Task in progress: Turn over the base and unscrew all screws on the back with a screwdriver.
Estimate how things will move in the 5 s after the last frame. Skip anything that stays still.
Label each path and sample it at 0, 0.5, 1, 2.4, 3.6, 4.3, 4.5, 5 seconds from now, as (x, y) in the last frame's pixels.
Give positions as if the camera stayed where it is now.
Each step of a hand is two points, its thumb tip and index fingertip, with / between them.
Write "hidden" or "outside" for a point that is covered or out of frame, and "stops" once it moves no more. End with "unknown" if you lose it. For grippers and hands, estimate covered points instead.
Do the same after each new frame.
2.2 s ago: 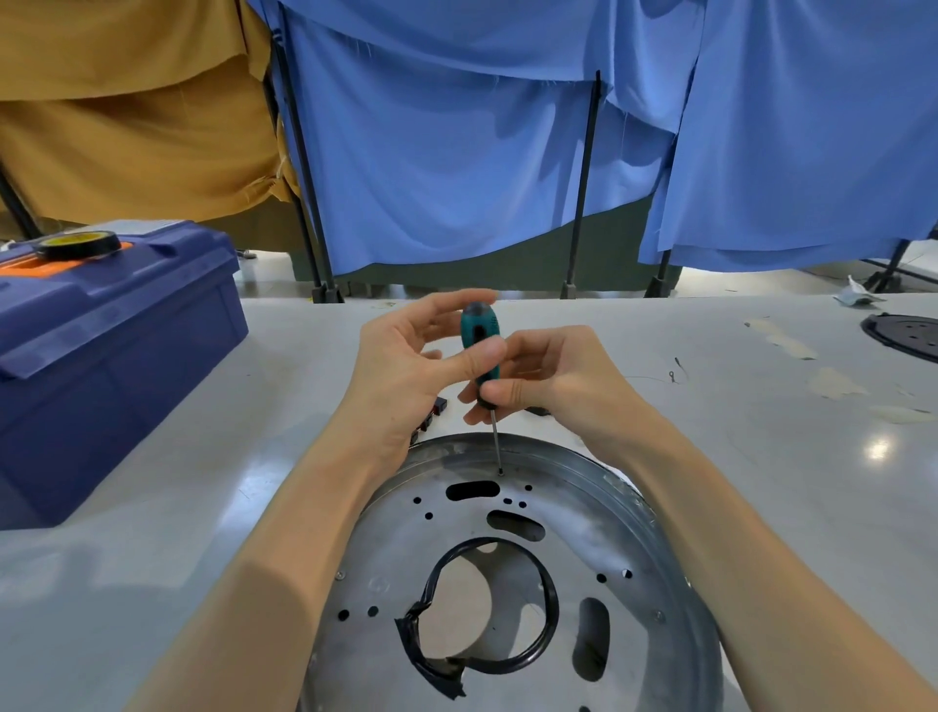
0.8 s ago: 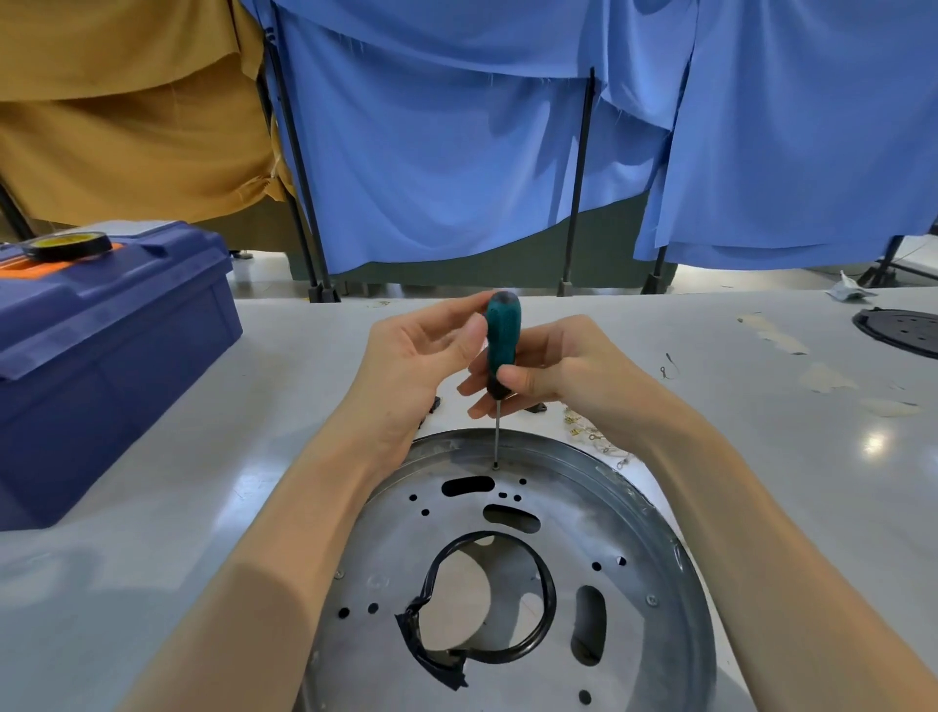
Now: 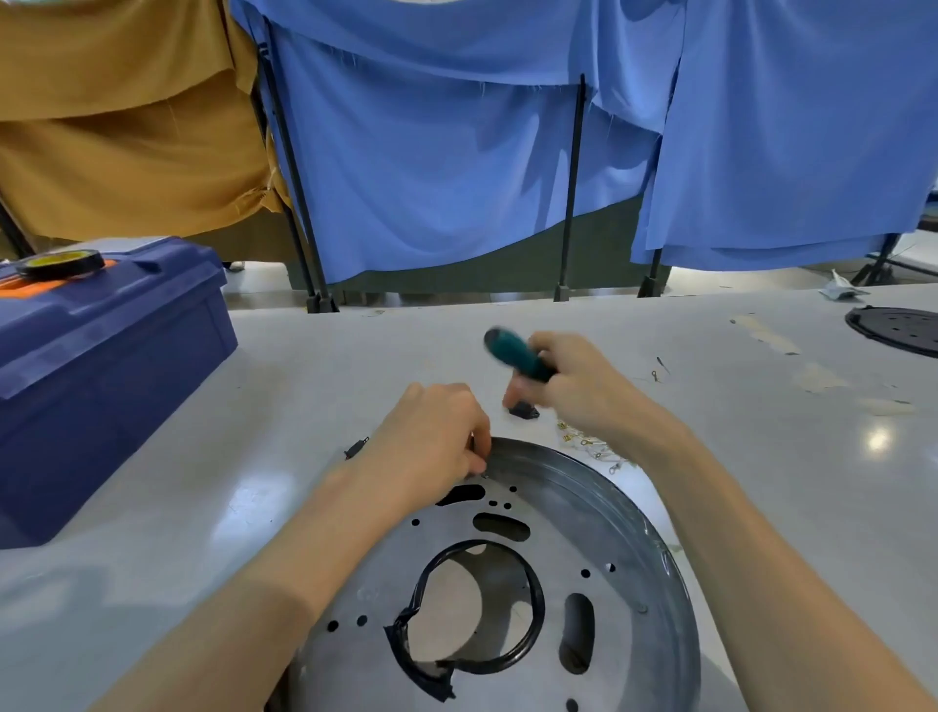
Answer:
teal-handled screwdriver: (525, 358) (502, 396) (502, 392) (501, 392) (626, 418) (588, 420) (580, 418) (559, 425)
round perforated metal base: (494, 617) (494, 617) (494, 617) (494, 617) (494, 617) (481, 616) (478, 613) (444, 589)
left hand: (492, 452)/(495, 444) (501, 453)/(500, 463) (473, 452)/(467, 480) (491, 459)/(500, 455) (490, 449)/(484, 409) (471, 458)/(443, 469) (464, 449)/(442, 462) (434, 420)/(414, 439)
right hand: (518, 384)/(510, 377) (486, 419)/(507, 431) (518, 430)/(514, 435) (484, 422)/(496, 438) (623, 454)/(627, 458) (575, 445)/(586, 455) (569, 444)/(580, 455) (572, 476)/(588, 492)

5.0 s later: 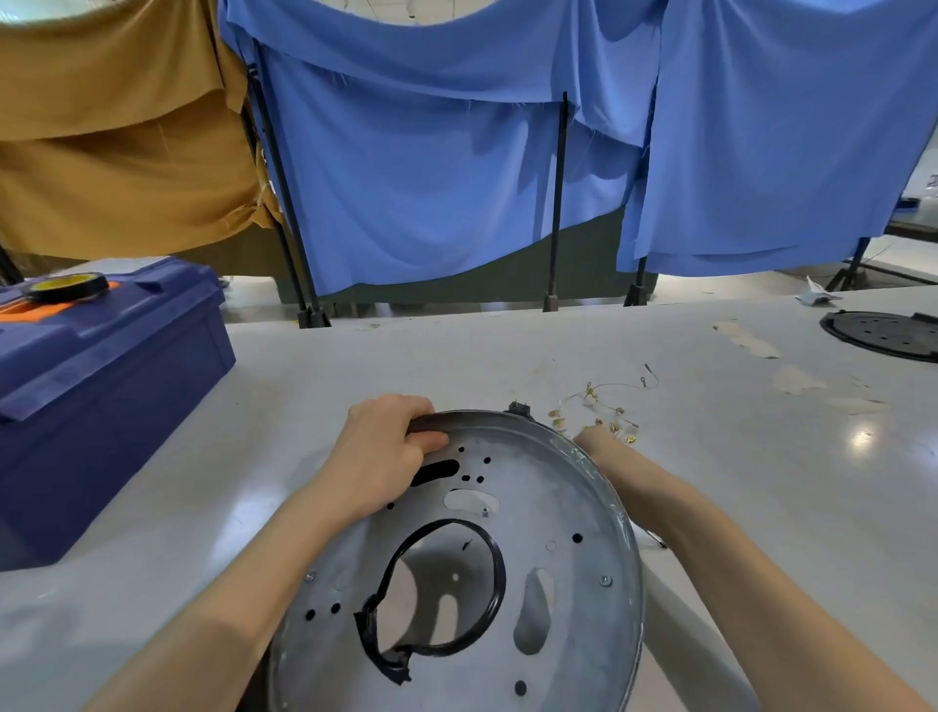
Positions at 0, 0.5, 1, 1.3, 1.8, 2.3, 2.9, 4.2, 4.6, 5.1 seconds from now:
teal-handled screwdriver: (555, 431) (535, 439) (515, 447) (615, 412) (642, 423) (544, 422) (552, 424) (607, 332) (563, 364) (559, 366)
round perforated metal base: (454, 587) (411, 619) (348, 633) (394, 632) (468, 599) (463, 597) (486, 586) (514, 600) (508, 598) (492, 600)
left hand: (436, 430)/(418, 448) (428, 445)/(409, 463) (384, 471)/(357, 483) (416, 464)/(407, 475) (462, 450)/(452, 455) (426, 453)/(409, 483) (479, 441)/(483, 401) (462, 456)/(445, 464) (458, 454)/(437, 464) (457, 455)/(432, 466)
right hand: (568, 479)/(584, 494) (499, 464)/(490, 472) (510, 484)/(521, 486) (621, 451)/(622, 448) (632, 448)/(647, 460) (514, 462)/(558, 465) (521, 454)/(573, 457) (579, 312)/(552, 371) (528, 363)/(530, 409) (524, 367)/(528, 410)

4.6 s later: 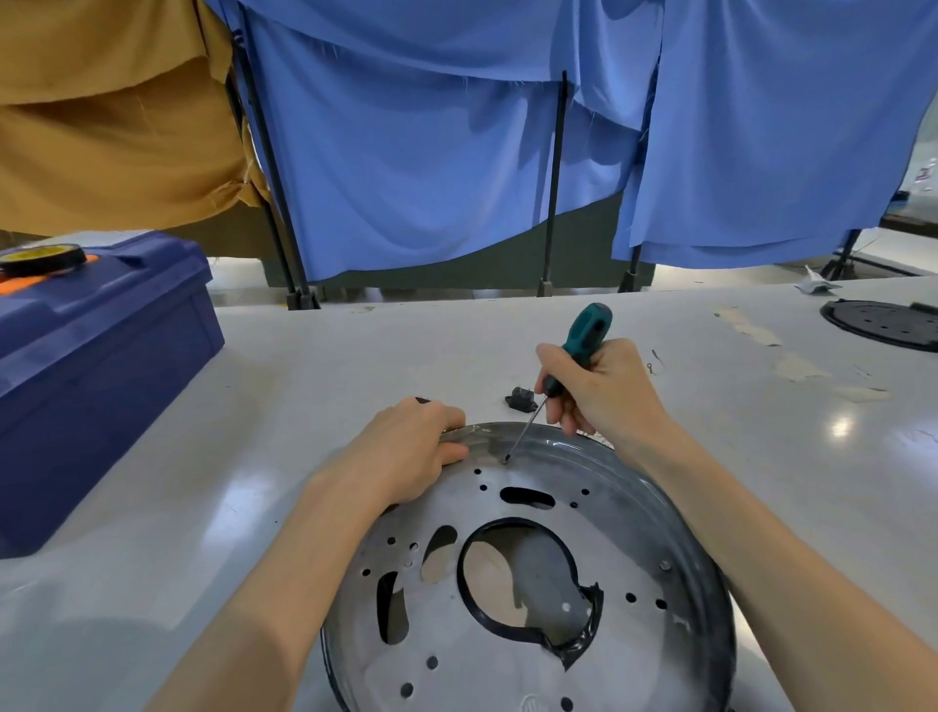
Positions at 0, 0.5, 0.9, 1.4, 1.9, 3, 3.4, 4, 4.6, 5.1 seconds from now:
teal-handled screwdriver: (577, 348) (573, 350) (549, 353) (544, 353) (537, 354) (495, 338) (492, 344) (504, 345) (478, 348) (473, 345)
left hand: (465, 440)/(443, 450) (464, 441)/(438, 453) (460, 445)/(448, 450) (461, 444)/(449, 450) (463, 442)/(447, 451) (512, 291)/(525, 290) (492, 291)/(513, 272) (496, 301)/(517, 285) (489, 292)/(496, 287) (506, 303)/(481, 295)
right hand: (540, 346)/(541, 394) (536, 350)/(539, 395) (509, 355)/(523, 399) (504, 359)/(522, 402) (502, 362)/(520, 409) (481, 376)/(481, 386) (482, 393)/(493, 379) (486, 386)/(469, 383) (465, 388)/(474, 378) (470, 388)/(468, 360)

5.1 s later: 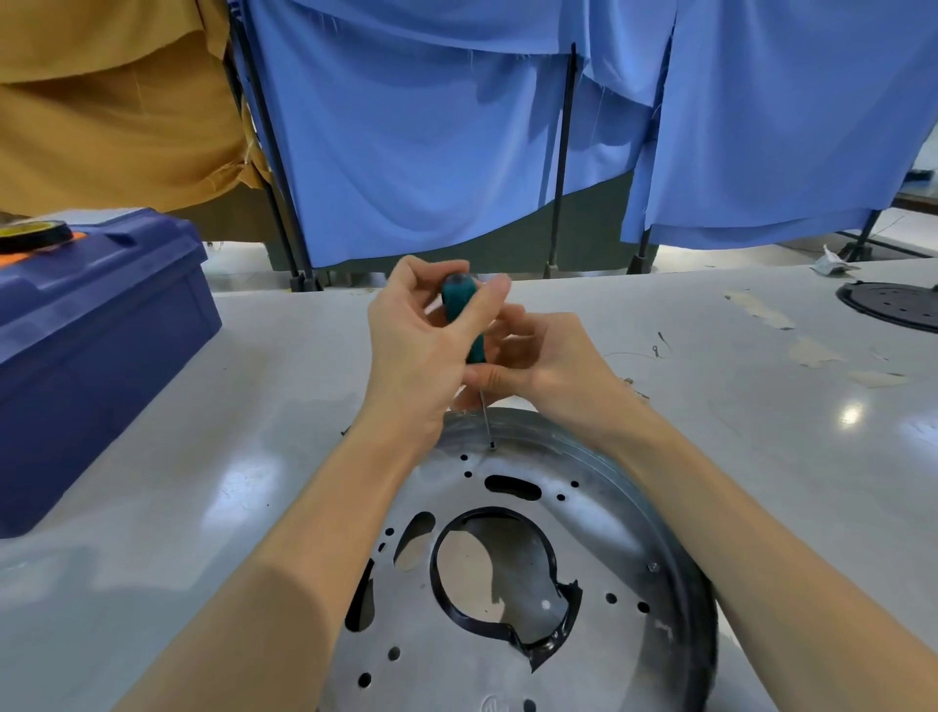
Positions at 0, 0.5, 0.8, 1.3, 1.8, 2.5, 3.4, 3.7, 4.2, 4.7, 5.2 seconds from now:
teal-handled screwdriver: (466, 323) (476, 314) (485, 315) (489, 320) (495, 323) (486, 319) stops
left hand: (501, 278)/(475, 269) (515, 280)/(486, 270) (492, 279)/(502, 254) (505, 268)/(509, 248) (499, 272)/(502, 248) (473, 249)/(501, 265) (468, 256)/(494, 260) (504, 265)/(498, 266) (489, 271)/(514, 256) (483, 260)/(503, 239) (492, 261)/(517, 257)
right hand: (464, 369)/(462, 339) (467, 360)/(464, 345) (471, 352)/(469, 350) (467, 355)/(475, 347) (465, 360)/(474, 346) (472, 359)/(455, 365) (482, 362)/(465, 363) (473, 365)/(466, 366) (482, 361)/(476, 364) (471, 358)/(473, 355) (474, 357)/(475, 346)

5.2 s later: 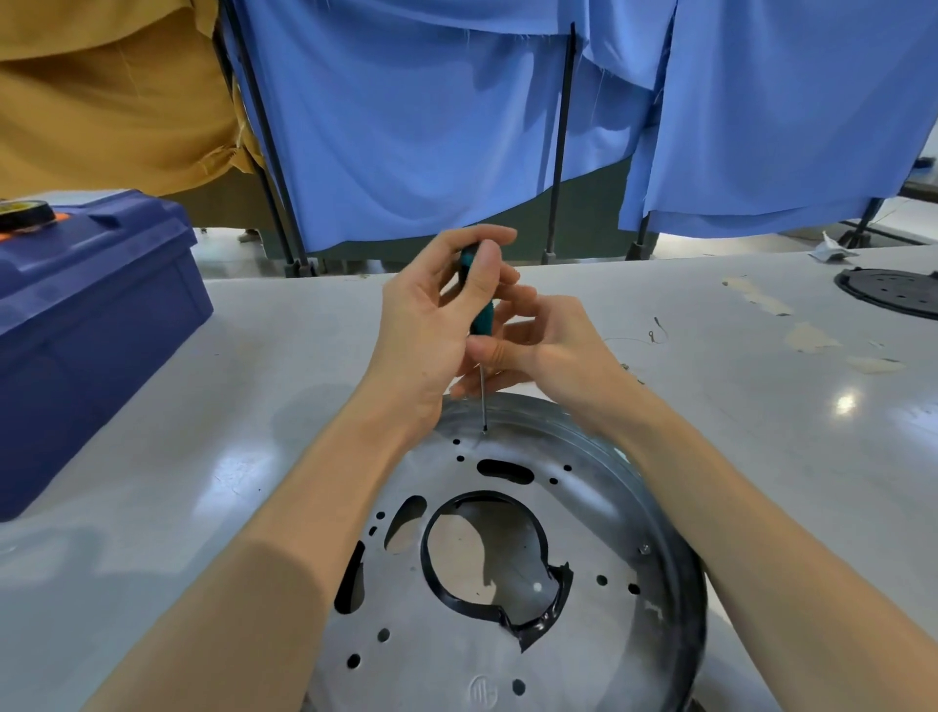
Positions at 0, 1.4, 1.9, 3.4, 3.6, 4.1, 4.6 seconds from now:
left hand: (484, 240)/(510, 236) (469, 247)/(489, 239) (499, 255)/(496, 252) (488, 276)/(480, 229) (468, 259)/(488, 245) (492, 259)/(497, 241) (489, 265)/(482, 230)
right hand: (467, 340)/(467, 330) (461, 342)/(469, 327) (468, 346)/(465, 342) (464, 343)/(466, 322) (479, 335)/(465, 329) (488, 311)/(468, 330) (459, 350)/(461, 329)

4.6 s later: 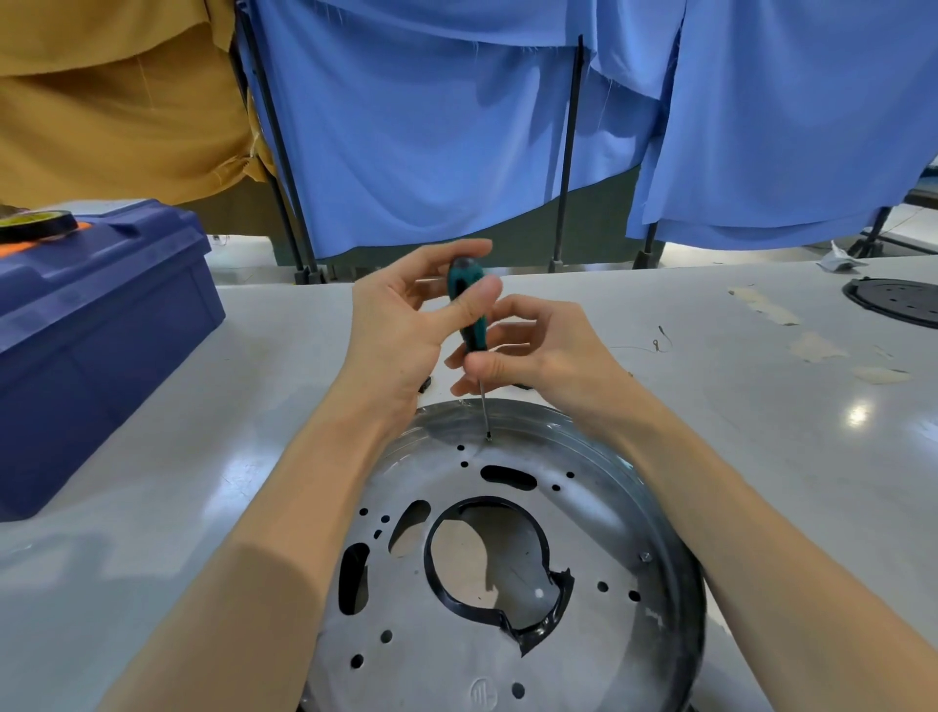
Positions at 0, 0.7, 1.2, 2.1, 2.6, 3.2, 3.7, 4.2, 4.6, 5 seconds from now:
teal-handled screwdriver: (471, 313) (478, 314) (505, 298) (503, 362) (503, 363) (503, 362) (530, 331) (630, 383) (640, 407) (622, 369)
long silver screw: (488, 435) hidden hidden hidden hidden hidden (502, 370) (569, 403) (615, 425) (657, 446)
left hand: (493, 275)/(487, 241) (494, 284)/(492, 251) (485, 267)/(485, 249) (498, 419)/(494, 424) (470, 412)/(482, 426) (457, 400)/(470, 407) (491, 345)/(487, 347) (480, 417)/(472, 420) (473, 420)/(470, 422) (467, 424)/(439, 433)
right hand: (464, 358)/(466, 336) (473, 355)/(475, 341) (491, 335)/(480, 330) (496, 392)/(495, 387) (514, 404)/(490, 389) (504, 405)/(485, 386) (507, 364)/(507, 370) (643, 423)/(649, 421) (659, 438)/(674, 429) (624, 395)/(640, 387)

